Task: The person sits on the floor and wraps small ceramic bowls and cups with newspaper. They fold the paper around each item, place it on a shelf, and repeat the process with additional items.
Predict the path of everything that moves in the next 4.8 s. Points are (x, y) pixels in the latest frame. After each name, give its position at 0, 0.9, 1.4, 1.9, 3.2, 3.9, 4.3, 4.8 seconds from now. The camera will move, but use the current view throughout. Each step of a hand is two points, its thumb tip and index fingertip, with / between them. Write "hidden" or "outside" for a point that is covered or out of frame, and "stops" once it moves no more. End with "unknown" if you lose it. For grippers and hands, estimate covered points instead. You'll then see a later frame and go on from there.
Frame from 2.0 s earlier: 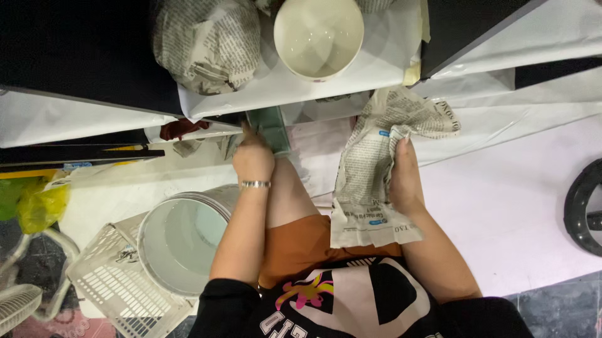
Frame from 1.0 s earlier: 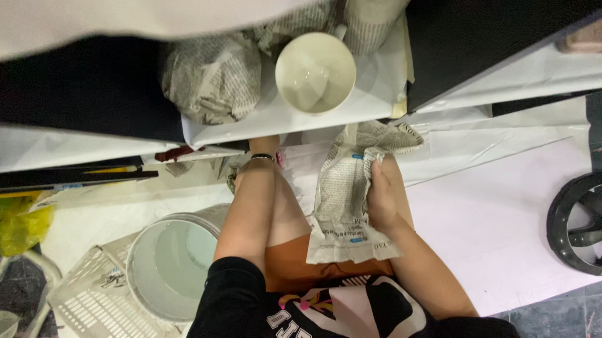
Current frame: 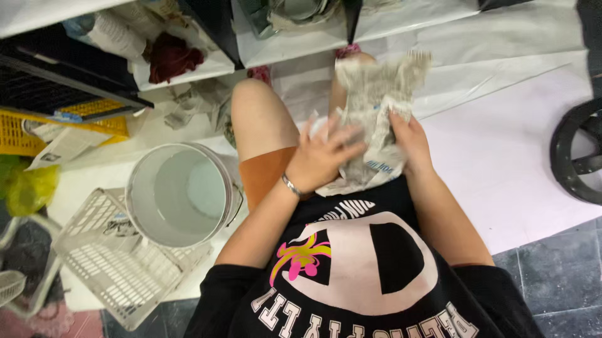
newspaper sheet with blue headline: (372, 122) (386, 154) (374, 158) (383, 157) (380, 142) (374, 138) stops
left hand: (339, 154)/(363, 142) (349, 195)/(371, 164) (336, 178)/(345, 164) (345, 202)/(359, 180) (338, 143)/(340, 139) (329, 134)/(327, 122) (337, 133)/(316, 101) (388, 166)/(392, 132)
right hand: (394, 113)/(385, 108) (410, 194)/(397, 175) (426, 187)/(413, 185) (407, 197)/(402, 185) (422, 146)/(412, 147) (418, 153)/(413, 159) (416, 156)/(412, 164) (414, 153)/(414, 165)

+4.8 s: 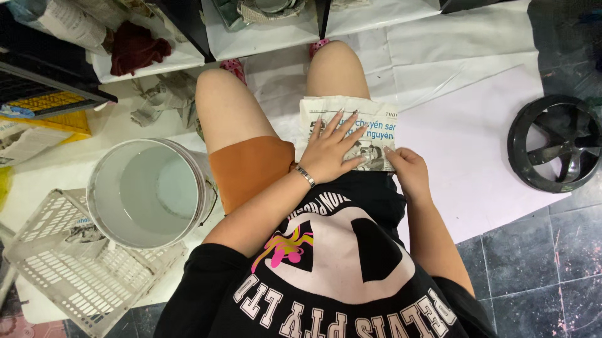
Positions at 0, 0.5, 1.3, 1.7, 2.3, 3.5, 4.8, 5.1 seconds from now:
newspaper sheet with blue headline: (350, 134) (365, 129) (354, 147) (354, 140) (349, 140) (333, 101) hidden hidden
left hand: (362, 161)/(364, 128) (359, 194)/(371, 146) (324, 185)/(350, 185) (330, 154)/(332, 154) (326, 128)/(317, 144) (296, 87)/(296, 78) (312, 77)/(314, 80) (313, 84)/(314, 85)
right hand: (386, 149)/(387, 161) (392, 170)/(414, 145) (380, 182)/(371, 165) (384, 161)/(381, 153) (375, 138)/(378, 148) (347, 117)/(341, 122) (370, 25)/(366, 42) (360, 38)/(370, 58)

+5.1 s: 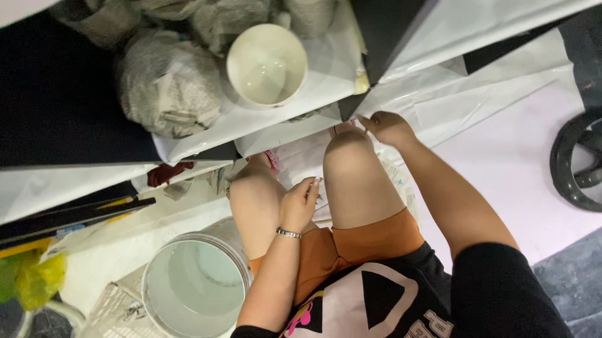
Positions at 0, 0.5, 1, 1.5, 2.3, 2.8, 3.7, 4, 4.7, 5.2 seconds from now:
stack of small ceramic bowls: hidden hidden hidden hidden hidden hidden hidden (329, 164) outside hidden
right hand: (359, 117)/(372, 130) (295, 130)/(296, 108) (296, 90)/(301, 84) (292, 83)/(295, 75) (303, 79)/(306, 66) (302, 88)/(303, 73) (306, 102)/(307, 81) (341, 162)/(338, 135) outside outside

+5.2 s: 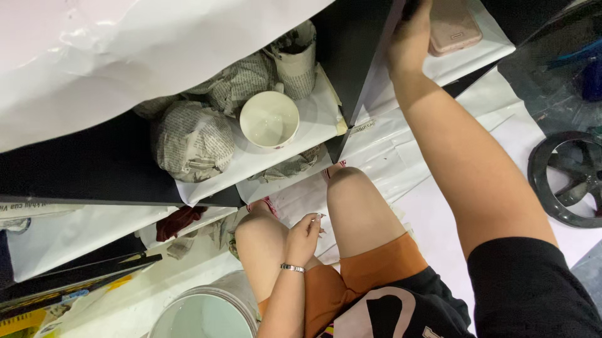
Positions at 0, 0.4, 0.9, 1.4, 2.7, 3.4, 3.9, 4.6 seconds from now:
newspaper sheet with red SAIGON masthead: (290, 166) (290, 166) (290, 166) (290, 166) (307, 200) (317, 227) (308, 213) (314, 216)
left hand: (319, 218)/(319, 217) (319, 219)/(320, 215) (321, 218)/(320, 215) (320, 218)/(320, 214) (268, 212)/(281, 197) (287, 216)/(301, 198) (280, 206)/(301, 196) (283, 208)/(306, 202)
right hand: (401, 3)/outside (416, 7)/outside (393, 31)/(413, 2) (388, 130)/(397, 120) (339, 227)/(325, 221) (317, 214)/(319, 212) (282, 226)/(271, 185) (328, 225)/(312, 219)

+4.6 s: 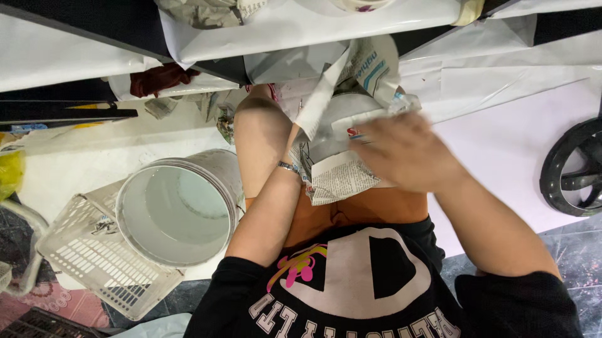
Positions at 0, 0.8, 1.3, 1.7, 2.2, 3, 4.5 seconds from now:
newspaper sheet with red SAIGON masthead: (350, 131) (353, 141) (359, 141) (356, 139) (374, 162) (273, 133) (295, 164)
large white ceramic bowl: (340, 127) (350, 144) (351, 145) (348, 149) (365, 176) (352, 88) (334, 54)
left hand: (301, 105)/(329, 107) (306, 107)/(331, 112) (308, 106)/(330, 111) (325, 120)/(332, 104) (342, 132)/(350, 117) (252, 136)/(250, 125) (254, 131)/(268, 123)
right hand: (367, 150)/(353, 138) (394, 163)/(412, 167) (379, 150)/(412, 148) (379, 142)/(388, 146) (387, 163)/(380, 160) (376, 104)/(377, 103) (354, 135)/(354, 106)

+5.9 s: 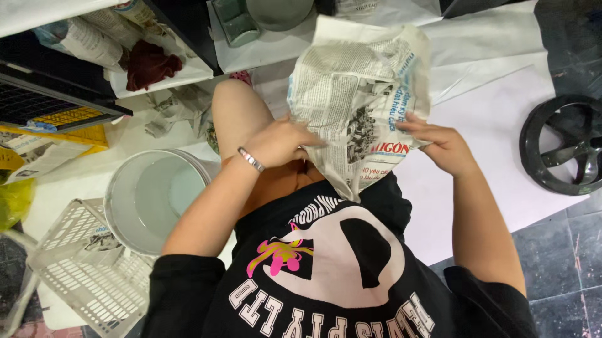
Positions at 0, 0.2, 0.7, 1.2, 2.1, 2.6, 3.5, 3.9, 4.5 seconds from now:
newspaper sheet with red SAIGON masthead: (359, 105) (352, 142) (337, 154) (329, 146) (333, 140) (336, 140) (349, 145) (356, 138) (357, 130)
left hand: (307, 161)/(324, 142) (293, 165)/(308, 159) (280, 166)/(298, 157) (284, 162)/(292, 155) (287, 136)/(288, 145) (293, 148)/(282, 164) (303, 153)/(294, 155) (300, 142)/(295, 141) (300, 135)/(296, 126)
right hand: (414, 145)/(404, 137) (411, 156)/(404, 147) (406, 159)/(400, 158) (400, 165)/(394, 158) (386, 156)/(380, 151) (397, 143)/(391, 139) (399, 149)/(399, 137) (403, 159)/(397, 148) (405, 163)/(403, 158)

